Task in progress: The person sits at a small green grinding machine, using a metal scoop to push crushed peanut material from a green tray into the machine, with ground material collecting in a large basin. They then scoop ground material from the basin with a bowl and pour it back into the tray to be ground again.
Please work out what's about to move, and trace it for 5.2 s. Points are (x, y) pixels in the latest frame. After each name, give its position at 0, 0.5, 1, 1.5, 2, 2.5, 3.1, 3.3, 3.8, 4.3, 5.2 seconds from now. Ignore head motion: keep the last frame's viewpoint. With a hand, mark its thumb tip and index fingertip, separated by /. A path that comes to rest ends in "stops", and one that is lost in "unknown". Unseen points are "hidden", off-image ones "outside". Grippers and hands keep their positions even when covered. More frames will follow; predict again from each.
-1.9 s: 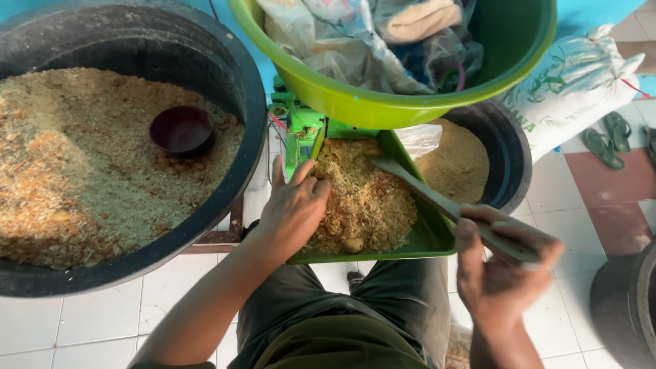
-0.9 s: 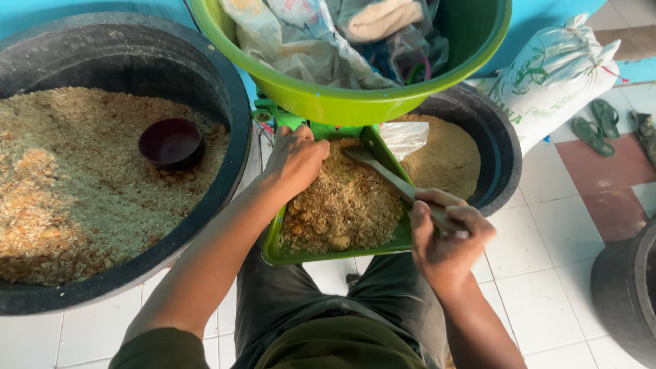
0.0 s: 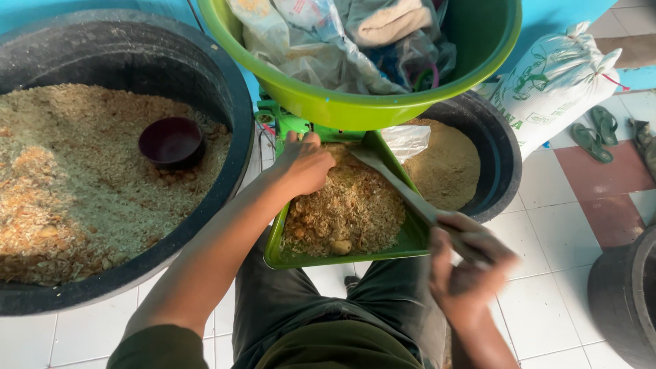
long-handled spatula scoop: (413, 199) (398, 192) (406, 198) (391, 197) (410, 199) (372, 189) (367, 191) (377, 195) (418, 201) (390, 188) (369, 199)
left hand: (315, 169)/(322, 173) (308, 170)/(313, 173) (307, 165)/(315, 168) (309, 167)/(323, 168) (304, 171)/(312, 172) (304, 190)/(317, 182) (307, 187)/(318, 185) (307, 190)/(319, 184) (312, 175)/(312, 174) (309, 180)/(311, 180) (311, 189)/(320, 180)
right hand: (433, 230)/(469, 233) (413, 221)/(448, 223) (413, 217)/(446, 221) (414, 230)/(450, 231) (424, 217)/(457, 221) (392, 220)/(427, 221) (387, 223)/(417, 219) (389, 222)/(421, 221) (436, 225)/(470, 225) (407, 218)/(434, 216) (386, 228)/(413, 226)

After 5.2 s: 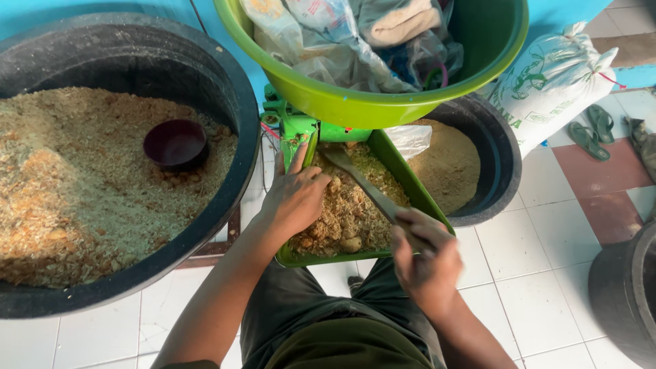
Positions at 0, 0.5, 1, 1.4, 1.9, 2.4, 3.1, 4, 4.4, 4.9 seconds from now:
long-handled spatula scoop: (377, 197) (400, 189) (430, 209) (388, 185) (402, 201) (390, 202) (400, 198) (398, 200) (403, 213) (368, 203)
left hand: (317, 189)/(325, 180) (334, 188)/(335, 182) (334, 149)/(338, 147) (316, 177)/(318, 174) (318, 186)/(316, 185) (316, 180)/(320, 175) (314, 178)/(311, 183) (313, 197)/(310, 192) (315, 204)/(310, 201) (317, 205)/(313, 202)
right hand: (394, 226)/(421, 223) (416, 222)/(441, 218) (457, 239)/(486, 240) (417, 222)/(440, 215) (418, 228)/(445, 225) (410, 231)/(433, 227) (432, 238)/(458, 234) (408, 230)/(434, 226) (433, 245)/(469, 240) (388, 243)/(418, 238)

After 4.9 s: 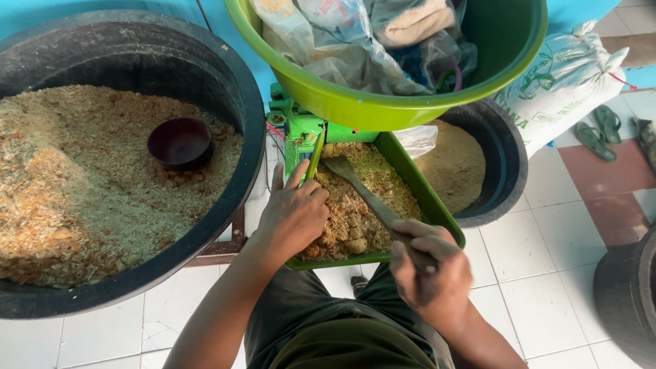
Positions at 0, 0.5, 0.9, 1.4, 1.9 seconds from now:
right hand: (396, 247)/(428, 242) (396, 239)/(423, 234) (395, 250)/(423, 244) (392, 248)/(419, 246) (406, 236)/(436, 239)

